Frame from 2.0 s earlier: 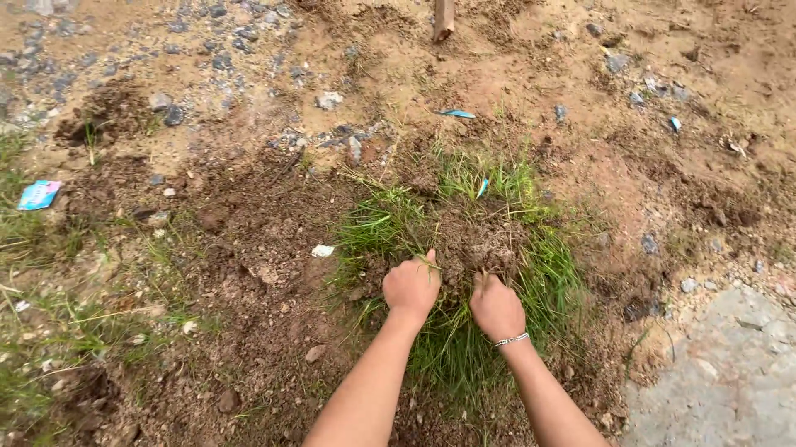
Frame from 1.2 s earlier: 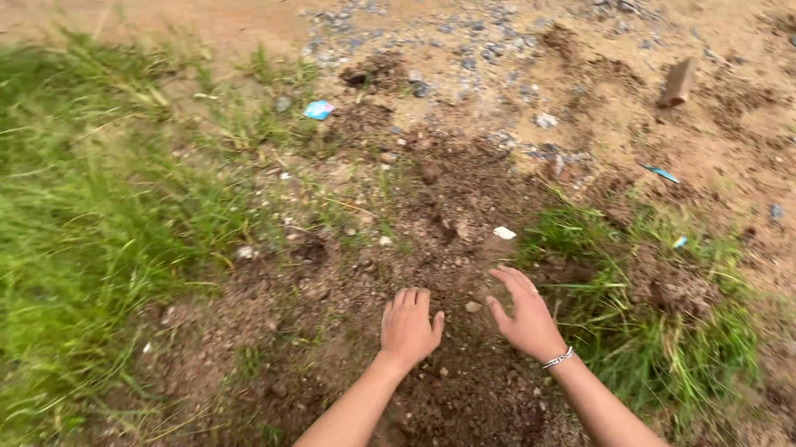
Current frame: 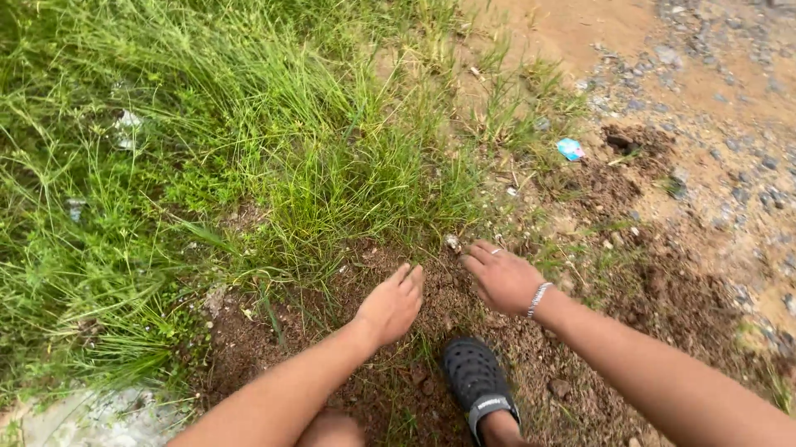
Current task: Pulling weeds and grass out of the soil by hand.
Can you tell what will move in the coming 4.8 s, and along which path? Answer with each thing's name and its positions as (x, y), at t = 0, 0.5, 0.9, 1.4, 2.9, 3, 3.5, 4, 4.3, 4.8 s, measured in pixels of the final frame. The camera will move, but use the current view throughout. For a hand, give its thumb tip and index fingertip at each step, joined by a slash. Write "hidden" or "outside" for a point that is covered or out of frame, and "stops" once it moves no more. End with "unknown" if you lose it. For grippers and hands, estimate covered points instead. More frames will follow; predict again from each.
small grass clump with pale runners: (423, 209) (423, 209) (423, 209) (422, 227) (434, 249) (443, 252) (526, 293) outside outside outside
left hand: (409, 308)/(415, 280) (423, 270)/(432, 235) (419, 234)/(419, 198) (411, 235)/(391, 216) (423, 231)/(399, 239) (432, 227)/(404, 238) (599, 236)/(540, 274) outside outside outside
right hand: (477, 284)/(466, 255) (440, 236)/(434, 204) (440, 222)/(435, 197) (439, 217)/(462, 225) (477, 220)/(495, 247) (500, 220)/(519, 248) (715, 285)/(725, 359) outside unknown

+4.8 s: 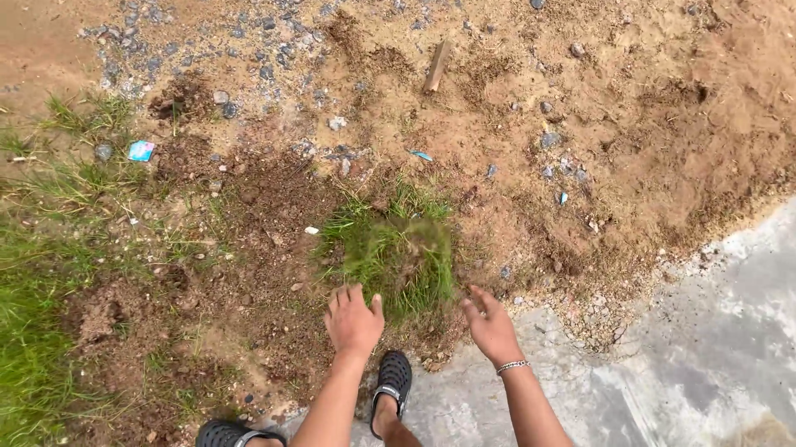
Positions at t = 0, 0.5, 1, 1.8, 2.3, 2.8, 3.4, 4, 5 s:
long-bladed grass clump with roots: (47, 369) (47, 369) (47, 369) (47, 369) (47, 369) (47, 369) (47, 369) (56, 378) (81, 374)
left hand: (376, 301)/(354, 286) (412, 351)/(393, 339) outside outside outside outside (36, 435)/outside (76, 413)/(69, 414) (68, 426)/(73, 429)
right hand: (465, 305)/(474, 290) (458, 332)/(453, 321) (345, 384)/(339, 367) outside outside outside outside (28, 369)/(34, 353) (61, 369)/(78, 358)

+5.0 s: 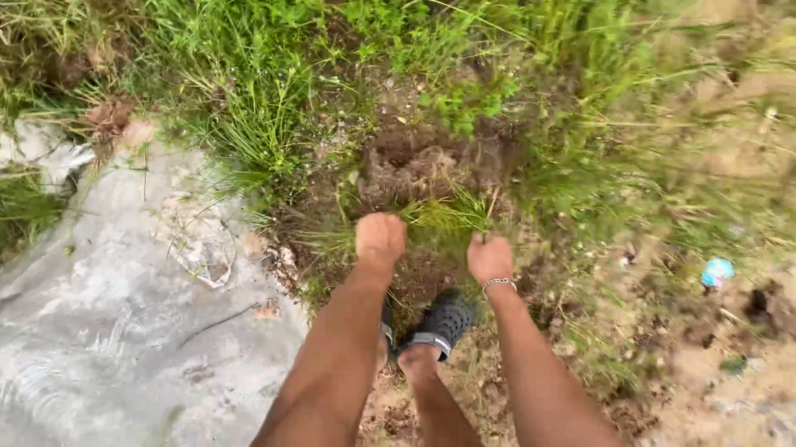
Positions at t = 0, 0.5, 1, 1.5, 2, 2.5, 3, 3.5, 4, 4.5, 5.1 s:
long-bladed grass clump with roots: (438, 209) (460, 301) outside outside outside outside stops
left hand: (391, 233)/(384, 235) (386, 306)/(381, 312) outside/(503, 428) outside outside outside outside outside outside outside outside
right hand: (476, 234)/(483, 245) (533, 337)/(525, 346) outside outside outside outside outside outside outside outside outside

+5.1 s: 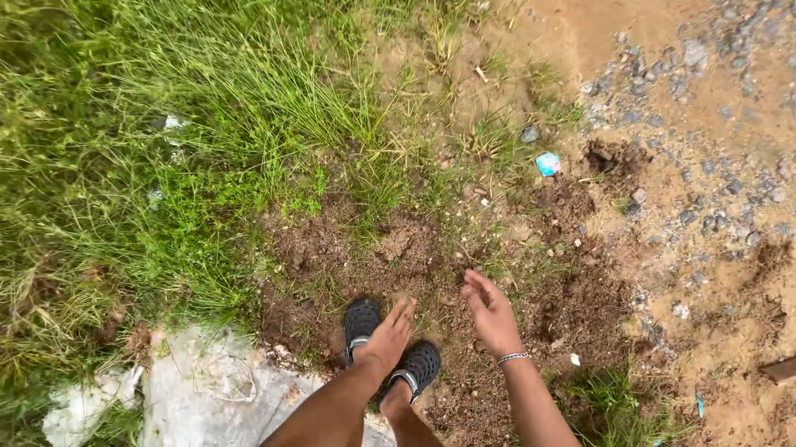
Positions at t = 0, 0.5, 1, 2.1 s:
sparse thin grass tuft: (379, 192) (379, 192) (379, 192) (369, 180)
left hand: (397, 346)/(414, 319) (403, 253)/(413, 231) (400, 198)/(407, 174) (372, 196)/(371, 199)
right hand: (462, 285)/(464, 271) (445, 200)/(441, 196) (437, 185)/(436, 183) (430, 197)/(430, 197)

